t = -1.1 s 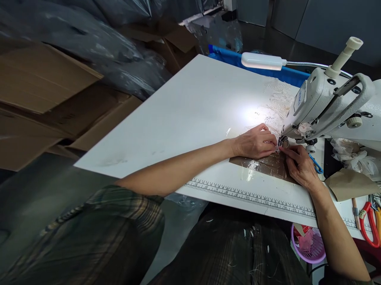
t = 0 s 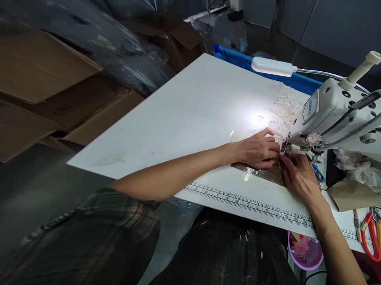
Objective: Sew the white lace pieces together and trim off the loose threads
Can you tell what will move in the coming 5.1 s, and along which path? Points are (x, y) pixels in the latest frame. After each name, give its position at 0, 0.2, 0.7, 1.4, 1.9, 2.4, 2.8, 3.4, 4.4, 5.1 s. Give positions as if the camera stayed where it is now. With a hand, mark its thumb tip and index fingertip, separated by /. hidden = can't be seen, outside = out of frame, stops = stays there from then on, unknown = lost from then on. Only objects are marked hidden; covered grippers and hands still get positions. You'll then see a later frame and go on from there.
blue thread snips: (318, 173) (318, 173) (318, 173) hidden hidden (314, 163) (302, 159) (280, 152) (289, 168) (283, 151)
long white lace strip: (282, 120) (282, 120) (283, 119) (282, 118) (283, 119) (274, 122) (272, 126) (266, 135) (265, 135) (262, 142)
left hand: (275, 160)/(272, 160) (273, 161)/(272, 159) (272, 162)/(274, 156) (275, 162)/(277, 151) (277, 162)/(285, 138) (269, 135)/(281, 140) (271, 142)/(279, 138) (267, 145)/(275, 140) stops
right hand: (284, 167)/(277, 155) (285, 167)/(278, 154) (284, 165)/(280, 153) (305, 150)/(298, 159) (309, 153)/(306, 155) (317, 165)/(316, 160) (310, 163)/(307, 163) (282, 158)/(282, 149) (283, 166)/(281, 161) (266, 153)/(271, 155)

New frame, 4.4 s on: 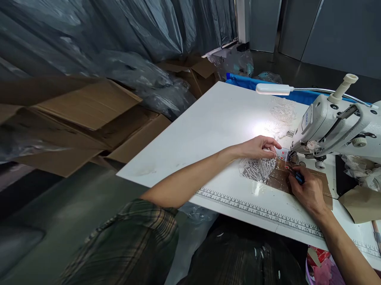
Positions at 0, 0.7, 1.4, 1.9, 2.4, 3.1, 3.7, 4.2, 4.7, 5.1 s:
blue thread snips: (297, 175) (288, 159) (293, 158) (285, 160) (275, 163) (254, 141) (260, 139) (268, 154) (304, 174) (313, 211)
long white lace strip: (271, 145) (269, 151) (271, 150) (276, 144) (254, 152) (239, 157) (241, 158) (241, 155) (267, 156) (272, 179)
left hand: (276, 157)/(282, 151) (276, 156)/(282, 151) (277, 156)/(283, 152) (280, 173)/(277, 162) (258, 155)/(255, 151) (243, 155)/(241, 147) (243, 152)/(242, 135) (245, 145)/(240, 133) (275, 162)/(275, 146) (286, 211)/(301, 186)
right hand: (291, 174)/(289, 169) (273, 161)/(278, 163) (281, 157)/(280, 164) unknown

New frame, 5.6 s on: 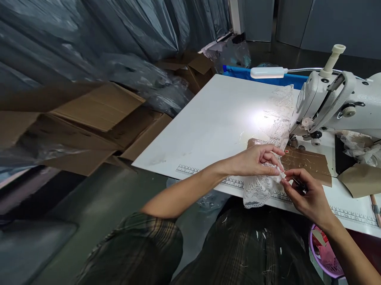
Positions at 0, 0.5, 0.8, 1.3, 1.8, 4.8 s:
blue thread snips: (299, 184) (294, 177) (288, 176) (286, 175) (285, 174) hidden
long white lace strip: (268, 154) (270, 152) (270, 151) (270, 151) (270, 150) (282, 158)
left hand: (282, 176)/(286, 157) (287, 179)/(288, 153) (285, 178)/(283, 148) stops
right hand: (282, 181)/(284, 178) (297, 172)/(285, 178) (288, 178)/(285, 181) (284, 175)/(287, 189) (287, 170)/(285, 183) unknown

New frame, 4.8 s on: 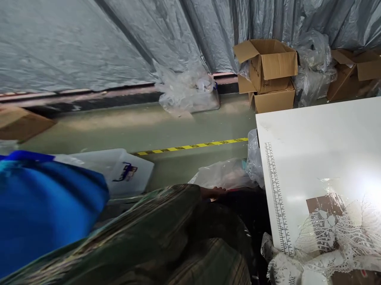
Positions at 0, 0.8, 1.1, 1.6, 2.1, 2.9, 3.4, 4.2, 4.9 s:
blue thread snips: hidden outside outside outside (245, 260) (247, 265) (249, 270) outside outside
long white lace strip: (333, 241) (360, 237) (352, 235) (352, 235) (352, 235) (352, 235) (352, 235) (343, 240) (301, 253)
small white lace piece: (283, 268) (290, 243) (285, 243) (241, 245) (242, 239) (241, 238) (243, 240) (255, 209) (234, 240)

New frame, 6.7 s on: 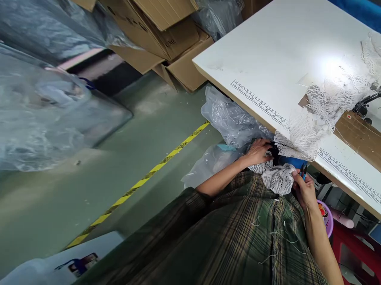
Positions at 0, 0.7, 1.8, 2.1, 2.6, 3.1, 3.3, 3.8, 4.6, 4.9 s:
blue thread snips: (304, 171) (282, 168) (288, 173) stops
small white lace piece: (278, 178) (267, 169) (268, 171) (269, 172) (267, 170) (268, 170) (268, 169) (267, 168) stops
left hand: (271, 156)/(272, 150) (274, 163)/(271, 160) (268, 170)/(263, 167) (270, 169)/(265, 166) (269, 163)/(267, 152) (269, 166)/(265, 163) (269, 167)/(264, 163) (271, 165)/(268, 152) (271, 163)/(269, 152) (269, 159)/(266, 150)
right hand: (293, 170)/(290, 172) (269, 167)/(270, 169) (272, 171)/(275, 172) (271, 172)/(276, 175) (271, 167)/(272, 166) (273, 167)/(273, 168) (274, 168)/(273, 168) (273, 169)/(272, 170) (275, 167)/(273, 169) (272, 169)/(273, 165)

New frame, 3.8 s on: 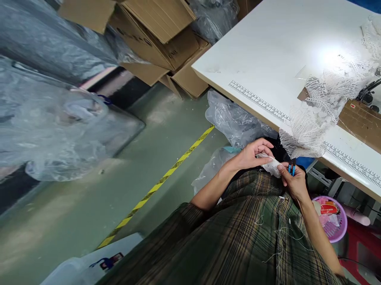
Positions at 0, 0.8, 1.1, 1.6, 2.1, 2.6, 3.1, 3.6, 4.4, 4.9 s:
small white lace piece: (271, 165) (272, 164) (273, 162) (273, 163) (273, 162) (272, 162) (272, 162) (268, 161) (265, 157) (259, 149)
left hand: (274, 162)/(271, 149) (274, 160)/(272, 150) (272, 156)/(269, 147) (271, 156)/(268, 148) (270, 157)/(268, 147) (270, 155)/(268, 147) (270, 155)/(266, 145) (265, 154)/(263, 145) (273, 142)/(275, 143) (290, 162)/(279, 161)

